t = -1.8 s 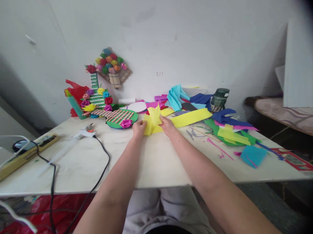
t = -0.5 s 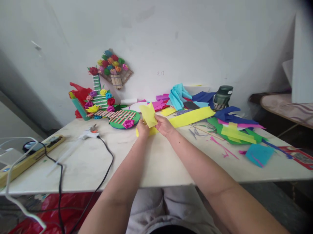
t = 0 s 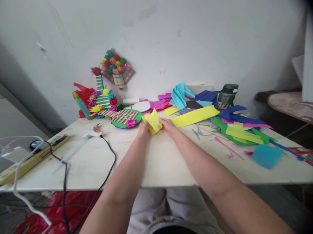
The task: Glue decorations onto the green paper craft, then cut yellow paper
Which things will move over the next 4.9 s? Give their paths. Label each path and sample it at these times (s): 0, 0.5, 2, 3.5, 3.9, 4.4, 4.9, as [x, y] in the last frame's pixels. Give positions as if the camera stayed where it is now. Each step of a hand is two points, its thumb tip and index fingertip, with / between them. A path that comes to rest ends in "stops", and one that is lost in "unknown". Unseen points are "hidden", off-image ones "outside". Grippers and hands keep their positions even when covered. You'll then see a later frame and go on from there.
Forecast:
left hand: [151, 120]/[152, 118] [140, 115]/[153, 116] [151, 117]/[153, 118] [156, 122]/[155, 121] [156, 122]/[155, 120] [158, 123]/[157, 120] [155, 120]/[155, 120]
right hand: [158, 118]/[157, 121] [157, 120]/[157, 123] [161, 118]/[163, 121] [162, 119]/[166, 119] [162, 120]/[163, 116] [160, 120]/[160, 119] [159, 121]/[161, 121]

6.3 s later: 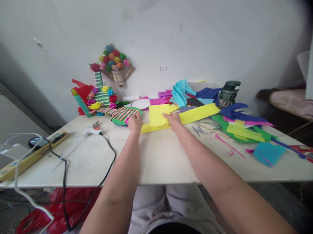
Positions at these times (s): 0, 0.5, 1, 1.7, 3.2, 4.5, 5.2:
left hand: [140, 113]/[142, 119] [143, 129]/[135, 125] [147, 124]/[144, 122] [147, 123]/[146, 121] [143, 130]/[144, 129] [144, 128]/[144, 129] [147, 128]/[145, 130]

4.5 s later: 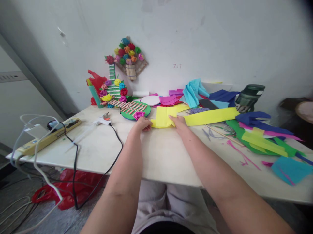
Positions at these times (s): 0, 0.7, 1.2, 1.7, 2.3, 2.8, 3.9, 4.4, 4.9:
left hand: [152, 125]/[152, 125] [155, 124]/[152, 126] [155, 124]/[153, 127] [155, 124]/[154, 127] [154, 126]/[154, 125] [153, 125]/[153, 126] [155, 122]/[151, 117] unknown

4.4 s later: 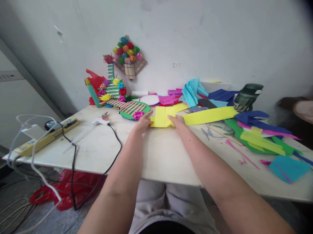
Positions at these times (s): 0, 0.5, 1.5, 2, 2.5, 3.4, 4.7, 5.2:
small yellow paper piece: [165, 116] [161, 117] [160, 119] [159, 119] [159, 119] [160, 120] [160, 119] [157, 120]
right hand: [167, 116]/[168, 116] [164, 116]/[164, 116] [162, 118]/[163, 118] [162, 118]/[163, 118] [164, 117]/[170, 122] [164, 118]/[169, 122] [167, 118]/[169, 115] [159, 120]/[158, 115]

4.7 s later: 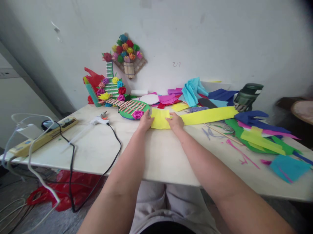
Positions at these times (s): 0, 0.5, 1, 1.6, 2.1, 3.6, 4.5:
left hand: [154, 118]/[148, 110] [155, 120]/[149, 110] [155, 121]/[155, 116] [156, 122]/[154, 117] stops
right hand: [167, 118]/[170, 114] [159, 120]/[158, 114] unknown

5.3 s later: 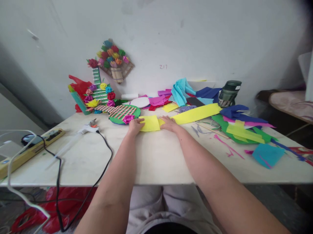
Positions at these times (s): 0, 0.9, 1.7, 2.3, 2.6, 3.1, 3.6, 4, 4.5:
left hand: [145, 125]/[144, 120] [146, 121]/[140, 112] [146, 119]/[141, 111] [143, 118]/[141, 122] [142, 121]/[142, 124] [143, 123]/[141, 125] [143, 124]/[141, 126] stops
right hand: [161, 127]/[160, 117] [158, 115]/[162, 107] [153, 111]/[154, 112] [157, 116]/[159, 116] [159, 120]/[160, 122] [159, 123]/[159, 123] stops

